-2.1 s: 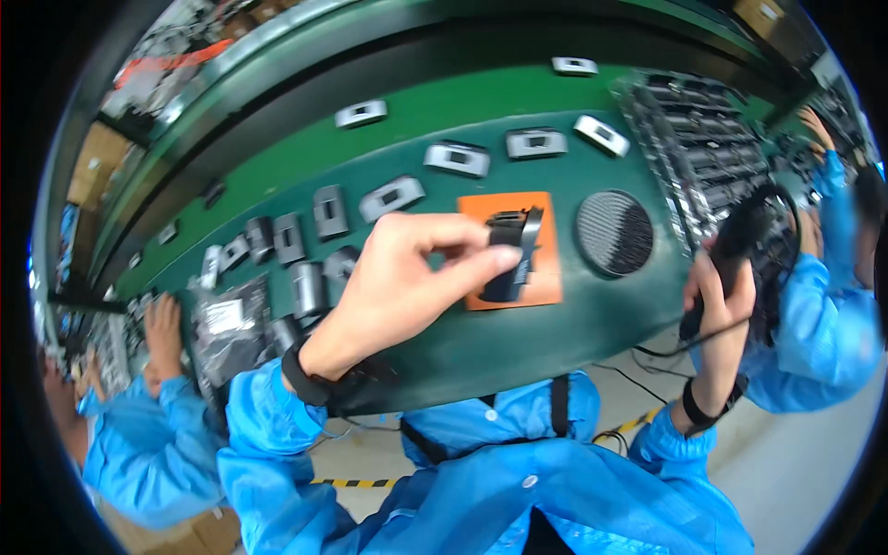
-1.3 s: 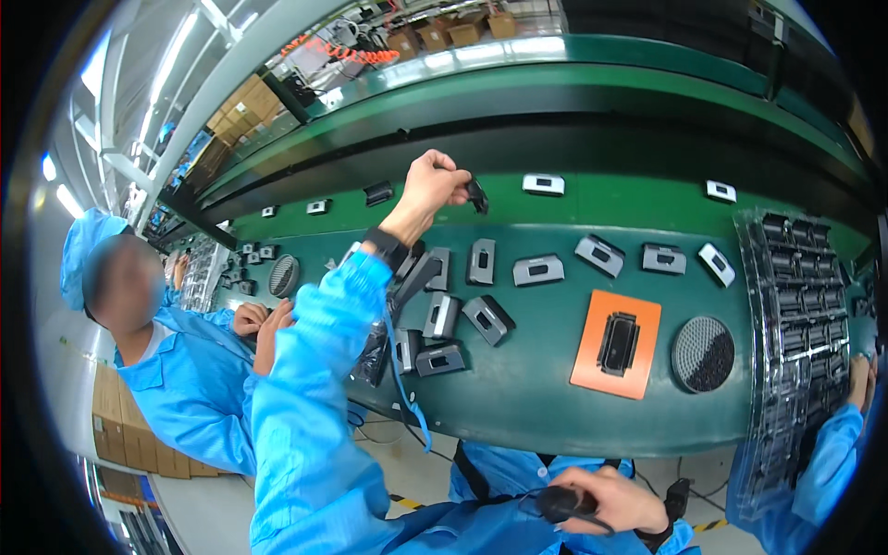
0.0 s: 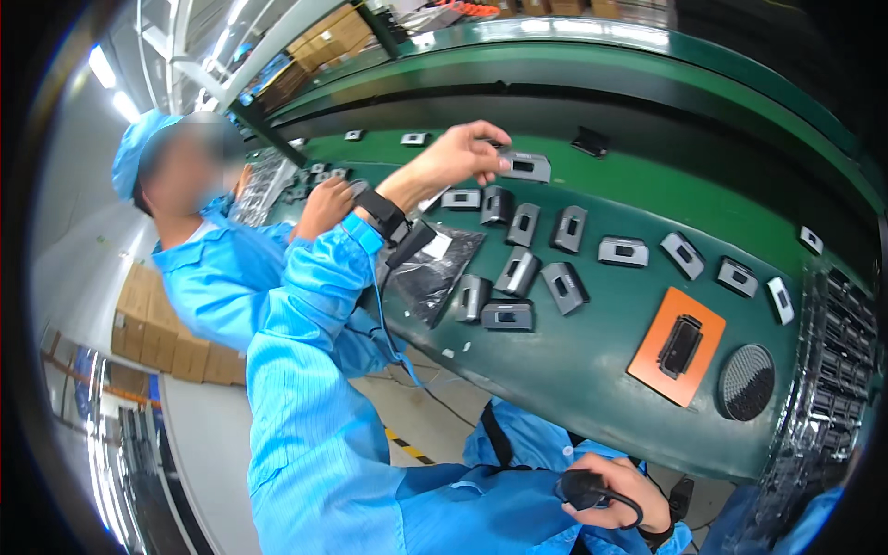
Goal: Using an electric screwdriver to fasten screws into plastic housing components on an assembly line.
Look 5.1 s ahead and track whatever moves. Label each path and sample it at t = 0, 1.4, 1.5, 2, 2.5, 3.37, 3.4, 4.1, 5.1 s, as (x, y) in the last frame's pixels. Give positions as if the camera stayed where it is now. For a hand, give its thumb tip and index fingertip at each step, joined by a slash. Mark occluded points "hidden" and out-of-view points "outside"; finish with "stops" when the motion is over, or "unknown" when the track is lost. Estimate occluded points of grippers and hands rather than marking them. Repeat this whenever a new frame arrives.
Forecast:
black electric screwdriver: (583, 490) (658, 502) (655, 507) (665, 501) (692, 505) (747, 465) (758, 468) (806, 371) (786, 354)
grey and black plastic housing: (524, 166) (617, 218) stops
grey and black plastic housing: (810, 240) (820, 256) (820, 254) (821, 212) (676, 357) (678, 350) (675, 347) (683, 344) (685, 342)
left hand: (510, 164)/(513, 145) (815, 253)/(806, 230) (814, 252)/(808, 231) (799, 216)/(804, 185) (657, 348)/(683, 336) (667, 341)/(664, 333) (660, 343)/(658, 334) (641, 377)/(665, 360) (638, 398)/(660, 356)
right hand: (565, 513)/(568, 479) (634, 527)/(646, 495) (633, 528)/(644, 496) (639, 523)/(636, 498) (653, 518)/(649, 521) (706, 478)/(715, 449) (714, 488)/(730, 450) (845, 370)/(838, 351) (819, 347)/(804, 331)

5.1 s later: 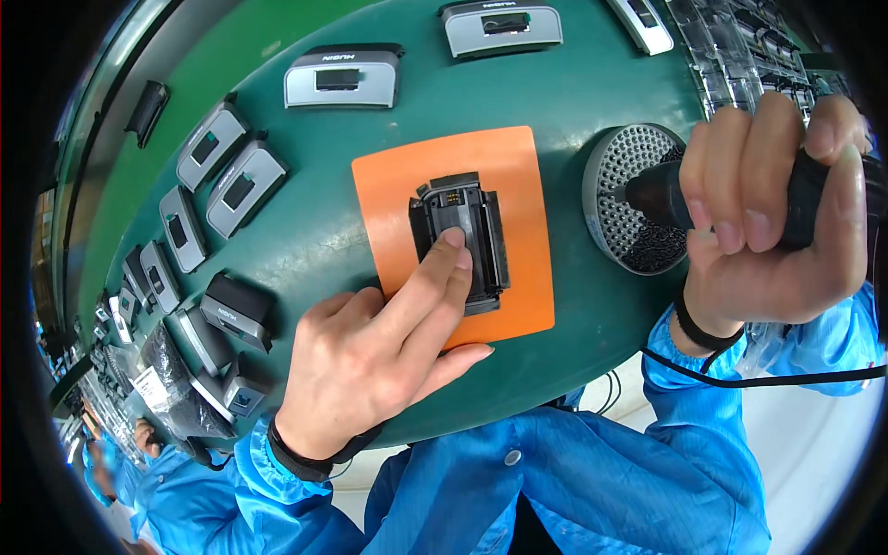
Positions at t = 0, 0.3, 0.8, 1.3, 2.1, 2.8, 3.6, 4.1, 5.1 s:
black electric screwdriver: (763, 197) (773, 205) (817, 208) (578, 180) (604, 162) (787, 168) (801, 177) (537, 228) (467, 247)
left hand: (464, 348)/(442, 272) (465, 347)/(448, 273) (466, 339)/(461, 278) (468, 332)/(458, 291) (472, 335)/(464, 287) (457, 344)/(455, 273) (463, 341)/(458, 271) (473, 336)/(462, 287) (469, 335)/(461, 290)
right hand: (853, 185)/(817, 146) (837, 169)/(795, 146) unknown

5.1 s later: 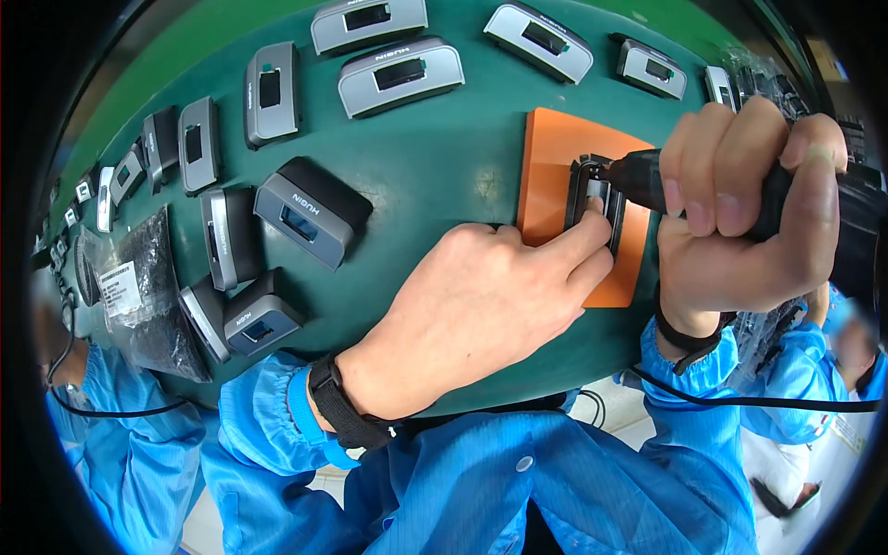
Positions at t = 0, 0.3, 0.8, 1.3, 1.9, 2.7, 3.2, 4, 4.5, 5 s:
black electric screwdriver: (749, 191) (759, 202) (801, 236) (794, 225) (785, 281) (736, 302) (733, 316) (791, 270) (781, 271) (793, 291)
left hand: (544, 305)/(566, 257) (545, 307)/(567, 256) (531, 314)/(560, 239) (532, 313)/(559, 238) (534, 314)/(567, 245) (536, 309)/(565, 245) (538, 306)/(566, 248) (533, 313)/(557, 239) (537, 313)/(560, 237) (533, 308)/(565, 240)
right hand: (825, 179)/(787, 152) (864, 255)/(832, 244) (850, 241)/(837, 213) (837, 216)/(818, 188) unknown

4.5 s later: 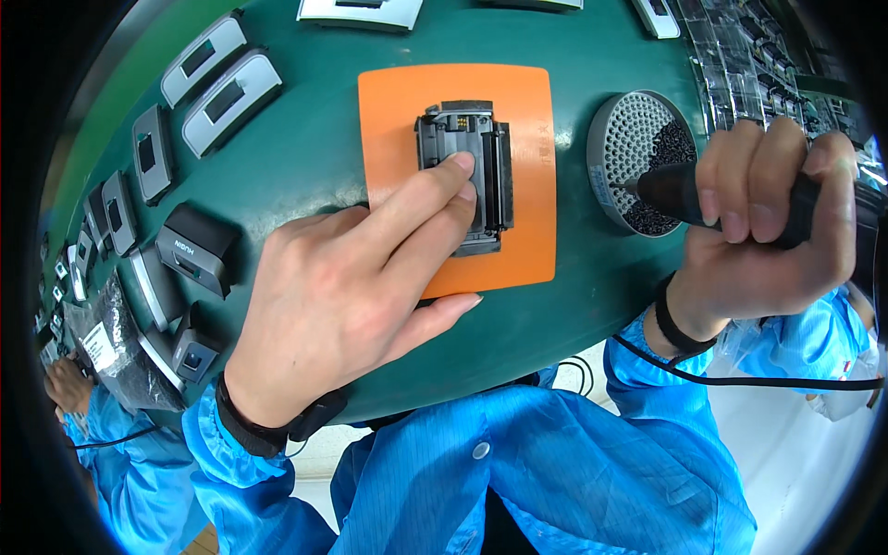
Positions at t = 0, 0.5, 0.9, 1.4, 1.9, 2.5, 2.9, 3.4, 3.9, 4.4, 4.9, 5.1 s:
black electric screwdriver: (763, 205) (786, 236) (623, 262) (565, 271) (596, 388) (839, 373) (825, 333) (810, 353) (793, 374) (801, 335) (817, 262) (819, 233)
grey and black plastic housing: (465, 178) (465, 178) (465, 178) (465, 178) (465, 178) (487, 197) (322, 35) outside outside stops
grey and black plastic housing: (361, 11) (361, 11) (361, 11) (361, 11) (361, 11) (361, 11) (361, 11) (361, 11) outside (459, 205) (470, 180) (473, 179)
left hand: (441, 301)/(440, 210) (437, 295)/(446, 212) (448, 283)/(448, 200) (458, 282)/(451, 189) (469, 280)/(460, 202) (413, 251)/(414, 240) outside/(243, 86) outside outside (416, 207)/(445, 171) (385, 187)/(401, 181) (401, 189)/(425, 171)

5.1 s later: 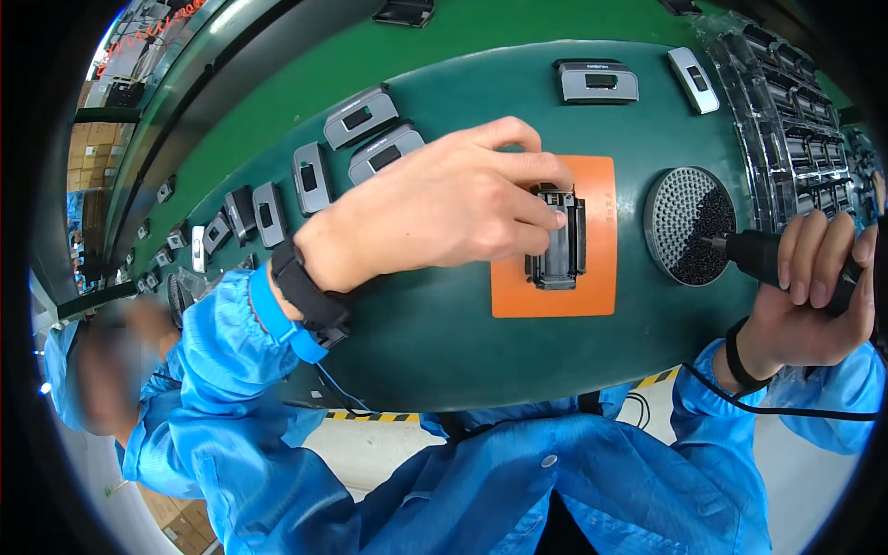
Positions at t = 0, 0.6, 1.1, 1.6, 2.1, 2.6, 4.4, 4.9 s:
black electric screwdriver: (812, 266) (772, 211) (756, 205) (787, 206) (679, 169) (648, 164) (765, 207) (790, 217)
left hand: (509, 240)/(525, 230) (517, 330)/(529, 266) (519, 329)/(530, 268) (525, 330)/(540, 268) (527, 318)/(537, 273) (526, 316)/(535, 278) (534, 324)/(536, 263) (496, 345)/(509, 282)
right hand: (869, 277)/(858, 254) (822, 184)/(790, 163) (814, 179)/(782, 152) (834, 169)/(804, 149) (788, 123)/(722, 95) (746, 108)/(668, 85) (810, 176)/(778, 159) (704, 163)/(722, 170)

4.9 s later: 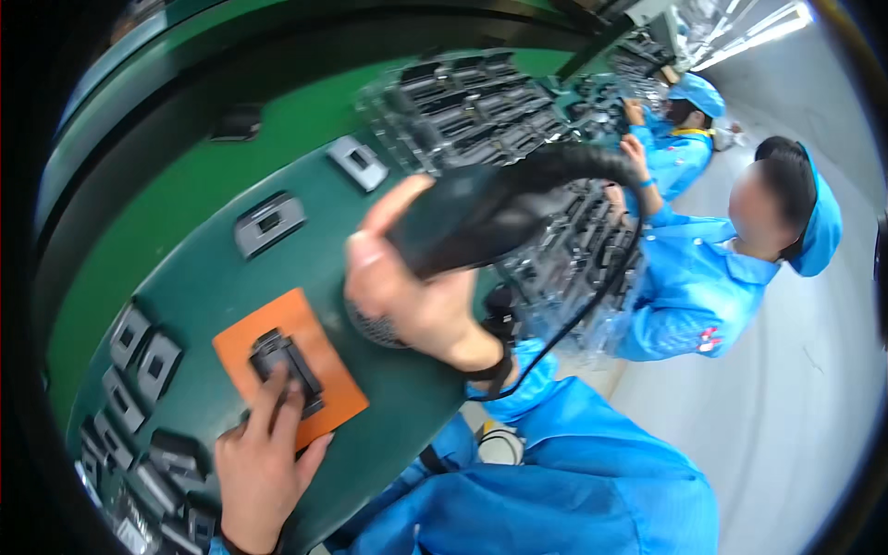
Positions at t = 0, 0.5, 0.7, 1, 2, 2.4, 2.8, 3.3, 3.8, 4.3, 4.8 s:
black electric screwdriver: (465, 222) (350, 353) (343, 351) (351, 338) (355, 345) (484, 240) (454, 238) (451, 246) (283, 304) (273, 305) (269, 312)
left hand: (319, 446)/(294, 392) (326, 415)/(307, 374) (326, 413)/(308, 373) (328, 408)/(310, 367) (329, 407)/(310, 369) (325, 420)/(307, 368) (327, 422)/(303, 368) (332, 418)/(314, 368) (330, 407)/(310, 368) (320, 399)/(311, 371) (328, 410)/(309, 373)
right hand: (363, 233)/(381, 228) (371, 298)/(331, 313) (363, 292)/(318, 314) (385, 256)/(301, 300) (408, 334)/(346, 325) (528, 190)/(485, 193) (495, 192)/(449, 198) (477, 190)/(437, 197) (287, 232)/(232, 259) (277, 241)/(229, 270) (268, 255)/(237, 281)

